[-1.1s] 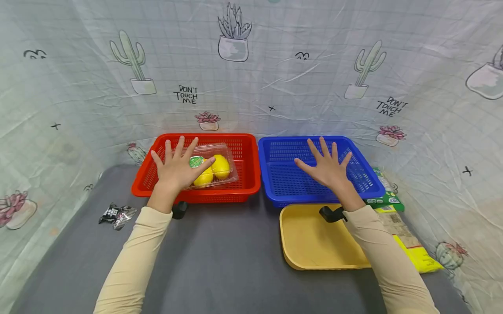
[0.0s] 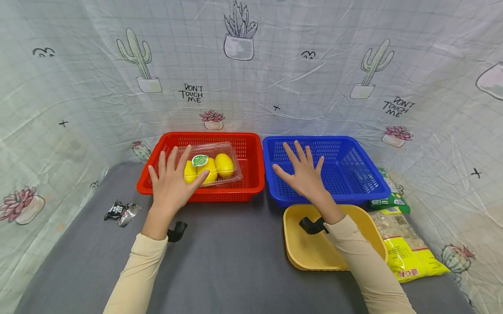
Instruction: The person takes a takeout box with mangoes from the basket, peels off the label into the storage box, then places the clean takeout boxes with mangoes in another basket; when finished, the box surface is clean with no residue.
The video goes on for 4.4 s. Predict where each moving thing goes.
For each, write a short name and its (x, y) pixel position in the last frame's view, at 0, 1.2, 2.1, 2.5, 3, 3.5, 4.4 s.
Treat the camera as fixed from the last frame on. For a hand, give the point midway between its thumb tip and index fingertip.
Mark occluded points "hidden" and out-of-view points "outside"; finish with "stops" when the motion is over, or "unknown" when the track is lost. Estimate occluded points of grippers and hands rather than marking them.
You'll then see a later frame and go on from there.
left hand: (196, 160) (158, 174) (147, 182) stops
right hand: (278, 154) (239, 156) (226, 160) (226, 162) (223, 166) (227, 165) (226, 161)

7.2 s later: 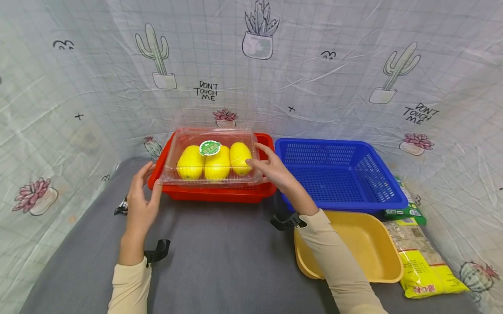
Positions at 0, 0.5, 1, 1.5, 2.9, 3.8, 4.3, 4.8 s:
clear plastic takeout box with mangoes: (211, 158) (212, 163) (214, 170) (217, 175) (220, 201) (220, 222) (221, 228) (223, 231)
round green and white label sticker: (210, 148) (208, 155) (211, 160) (214, 166) (219, 191) (218, 212) (220, 220) (222, 223)
left hand: (153, 172) (165, 175) (170, 179) (172, 187) (174, 212) (172, 235) (175, 238) (180, 240)
right hand: (249, 151) (251, 155) (255, 162) (259, 170) (267, 198) (267, 221) (266, 230) (265, 232)

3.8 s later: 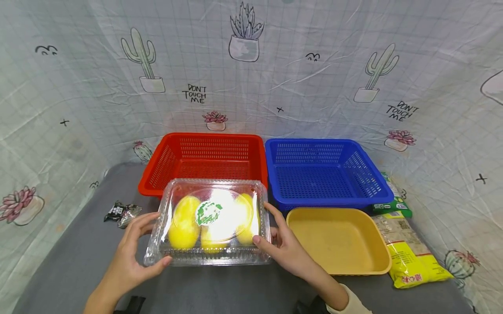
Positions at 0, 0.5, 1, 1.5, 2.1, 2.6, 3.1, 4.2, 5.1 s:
clear plastic takeout box with mangoes: (211, 222) (212, 229) (214, 232) (216, 234) stops
round green and white label sticker: (209, 213) (211, 221) (213, 223) (215, 226) stops
left hand: (163, 238) (166, 241) (171, 243) (171, 247) (174, 250) (174, 247) (176, 246) (173, 237) (183, 233)
right hand: (257, 220) (257, 228) (257, 231) (258, 235) (258, 236) (256, 234) (255, 233) (256, 230) (242, 223)

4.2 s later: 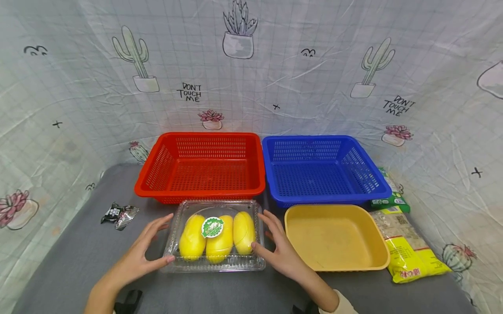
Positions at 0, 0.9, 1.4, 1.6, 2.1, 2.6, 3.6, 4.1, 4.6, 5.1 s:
left hand: (170, 238) (180, 233) stops
right hand: (253, 229) (240, 223) (225, 227) (222, 226) (215, 227) (214, 225) (213, 226) (212, 228) (213, 222) (214, 224)

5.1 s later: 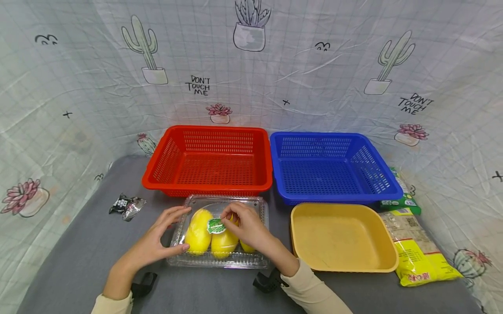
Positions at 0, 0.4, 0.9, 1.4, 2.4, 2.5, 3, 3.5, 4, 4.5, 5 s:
round green and white label sticker: (217, 226) (218, 226) (222, 225) (230, 225) (264, 222) (268, 221) (285, 223) (302, 225) (314, 226) (318, 233) (327, 234)
right hand: (220, 220) (221, 221) (226, 222) (236, 222) (272, 220) (275, 219) (292, 221) (309, 224) (321, 224) (324, 231) (335, 234)

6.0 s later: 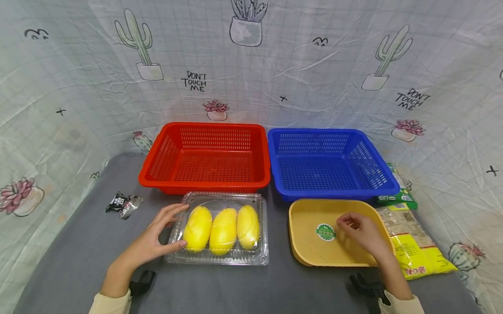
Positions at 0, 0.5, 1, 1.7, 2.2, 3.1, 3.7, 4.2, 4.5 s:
clear plastic takeout box with mangoes: (220, 229) (220, 229) (220, 229) (219, 229) (220, 231) (224, 237) (228, 239) (234, 236) (239, 230)
left hand: (184, 225) (185, 225) (184, 224) (184, 222) (183, 223) (185, 227) (188, 226) (190, 223) (193, 219)
right hand: (337, 224) (343, 213) (342, 200) (349, 191) stops

